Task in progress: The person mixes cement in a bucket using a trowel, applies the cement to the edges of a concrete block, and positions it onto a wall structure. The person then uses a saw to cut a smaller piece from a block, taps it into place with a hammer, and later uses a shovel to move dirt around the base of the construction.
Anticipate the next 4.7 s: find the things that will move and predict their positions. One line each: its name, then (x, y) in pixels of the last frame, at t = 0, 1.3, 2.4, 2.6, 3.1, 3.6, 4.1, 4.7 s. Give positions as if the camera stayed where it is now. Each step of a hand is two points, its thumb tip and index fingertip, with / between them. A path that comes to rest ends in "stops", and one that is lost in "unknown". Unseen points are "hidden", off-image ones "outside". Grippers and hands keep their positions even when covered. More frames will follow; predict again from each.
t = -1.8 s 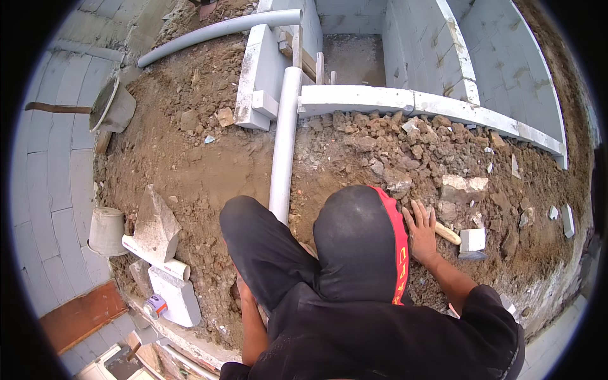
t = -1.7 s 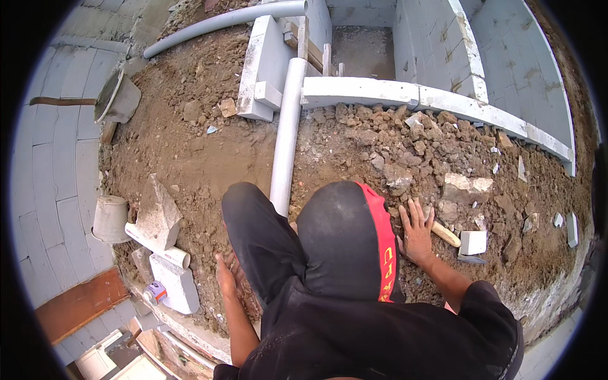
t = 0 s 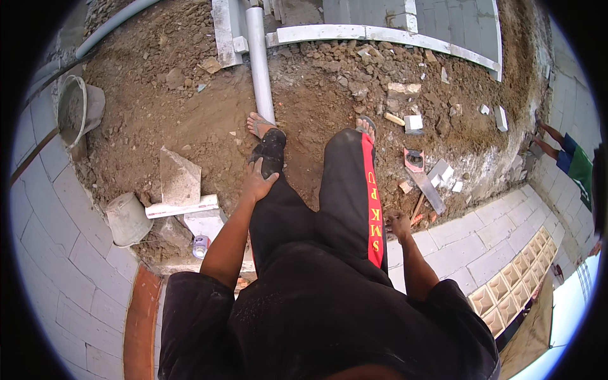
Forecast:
steel trowel with wooden handle: hidden (430, 140) (352, 64) (321, 89) (294, 40) (282, 67) (348, 74) (224, 121)
left hand: (277, 175)/(258, 159) (325, 142)/(306, 133) (304, 143)/(283, 132) (306, 140)/(285, 130) (309, 137)/(290, 125) (299, 141)/(279, 131) (285, 163)/(264, 164) (296, 188)/(284, 193)
right hand: (387, 214)/(387, 214) (436, 143)/(429, 137) (365, 76)/(363, 68) (345, 94)/(341, 85) (310, 49)/(307, 42) (304, 72)/(302, 63) (368, 93)/(362, 90) (257, 124)/(257, 110)

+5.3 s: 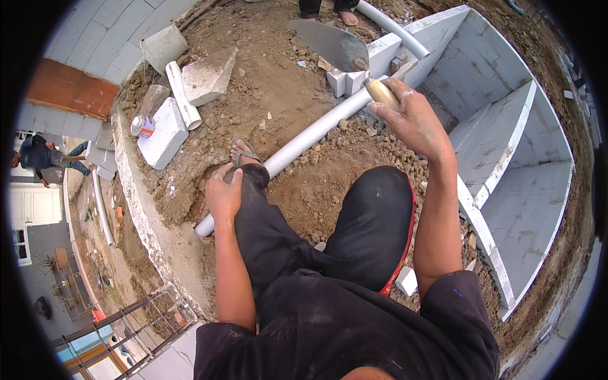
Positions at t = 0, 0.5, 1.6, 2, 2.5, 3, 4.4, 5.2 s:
steel trowel with wooden handle: (347, 57) (407, 194) (420, 184) (431, 189) (419, 191) (421, 194) (331, 103) (335, 154)
bucket of cement with wire handle: (253, 1) (253, 1) (253, 1) (253, 1) outside (307, 32) (322, 132) (322, 133)
left hand: (239, 171)/(229, 166) (258, 56)/(238, 56) outside outside outside (273, 11)/(278, 22) (285, 129)/(287, 138) (287, 129)/(289, 136)
right hand: (377, 112)/(381, 99) (400, 222)/(403, 220) (415, 220)/(424, 217) (425, 226)/(435, 223) (412, 222)/(422, 219) (412, 224)/(420, 224) (349, 97)/(346, 96) (333, 151)/(340, 152)

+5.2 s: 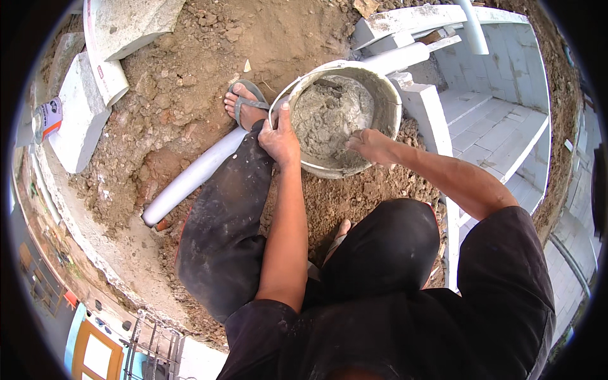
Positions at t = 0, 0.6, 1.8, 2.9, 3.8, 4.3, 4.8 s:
steel trowel with wooden handle: (344, 150) (360, 142) (345, 99) (366, 114) (355, 149) (339, 152) (348, 143)
right hand: (344, 148)/(350, 146) (389, 164)/(390, 164) (376, 115)/(372, 107) (374, 132)/(375, 151) (365, 152)/(373, 147) (337, 140)/(335, 154) (367, 156)/(371, 159)

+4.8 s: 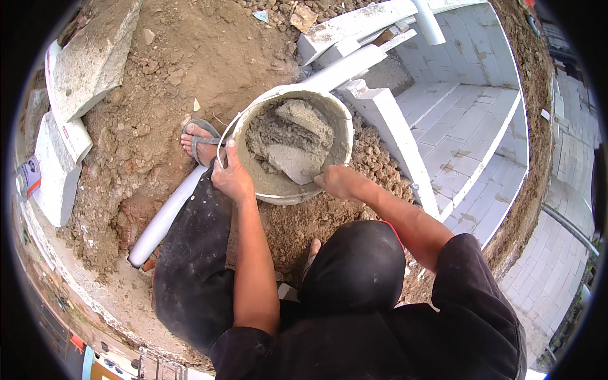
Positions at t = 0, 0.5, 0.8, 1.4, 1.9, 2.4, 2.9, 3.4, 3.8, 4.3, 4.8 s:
steel trowel with wooden handle: (299, 167) (304, 162) (318, 103) (301, 146) (299, 175) (306, 161) (365, 112) (349, 71) (368, 73) (385, 64) (358, 78)
bucket of cement with wire handle: (291, 143) (288, 145) (283, 148) (290, 144) (288, 144) (285, 146) (284, 148) (285, 147) (285, 147) (281, 146) (277, 147)
left hand: (229, 142)/(229, 148) (229, 141)/(229, 148) (225, 143)/(226, 150) (229, 141)/(228, 148) (229, 141)/(229, 148) (223, 144)/(222, 151) (221, 147)/(220, 154) (222, 146)/(221, 152) (222, 145)/(220, 153) (222, 144)/(223, 152) (220, 144)/(219, 157)
right hand: (319, 177)/(326, 179) (325, 170)/(322, 162) (358, 128)/(354, 120) (333, 166)/(336, 160) (311, 175)/(309, 169) (322, 174)/(334, 172) (386, 128)/(391, 137) (359, 93)/(361, 91) (393, 97)/(392, 98) (396, 80)/(397, 87) (369, 89)/(369, 91)

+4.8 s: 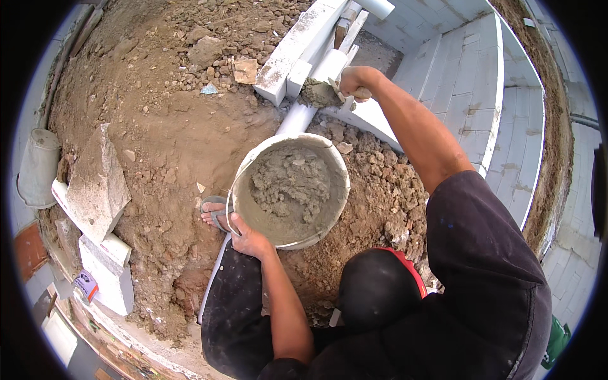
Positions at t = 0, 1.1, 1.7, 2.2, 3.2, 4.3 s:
steel trowel with wooden handle: (337, 90) (339, 109) (331, 110) (355, 118) (304, 199) (321, 202)
right hand: (353, 96)/(355, 98) (348, 134)/(353, 128) (343, 133)/(350, 131) (372, 144)/(377, 143) (327, 190)/(334, 184) (348, 208)/(357, 208)

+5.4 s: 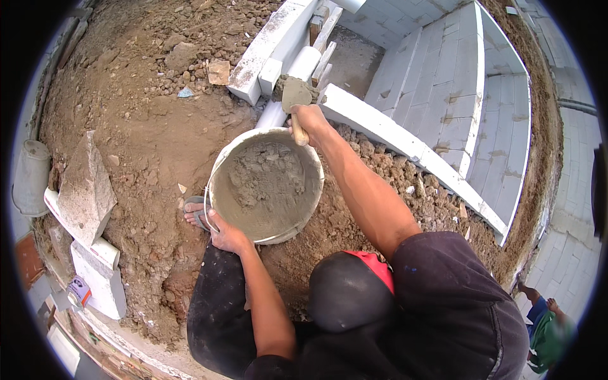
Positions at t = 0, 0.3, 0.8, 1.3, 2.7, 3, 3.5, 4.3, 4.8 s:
steel trowel with wooden handle: (296, 99) (300, 97) (296, 139) (287, 196) stops
flat white concrete block: hidden (486, 280) (486, 280) (486, 280) (429, 257) (449, 252) (345, 207) (372, 136) (337, 108)
left hand: (209, 209)/(216, 213) (206, 212)/(214, 215) (203, 211)/(209, 218) (201, 182)/(187, 199) (306, 237)/(271, 197) (372, 256)/(362, 224) (386, 228)/(370, 215) (391, 206)/(351, 191) (360, 190)/(299, 181)
right hand: (291, 107)/(291, 114) (296, 99)/(288, 102) (297, 164)/(295, 170) (316, 219)/(322, 203) (460, 271)/(455, 268) (478, 268)/(490, 263) (421, 233)/(416, 217) (403, 223)/(397, 200) (352, 231)/(344, 198)

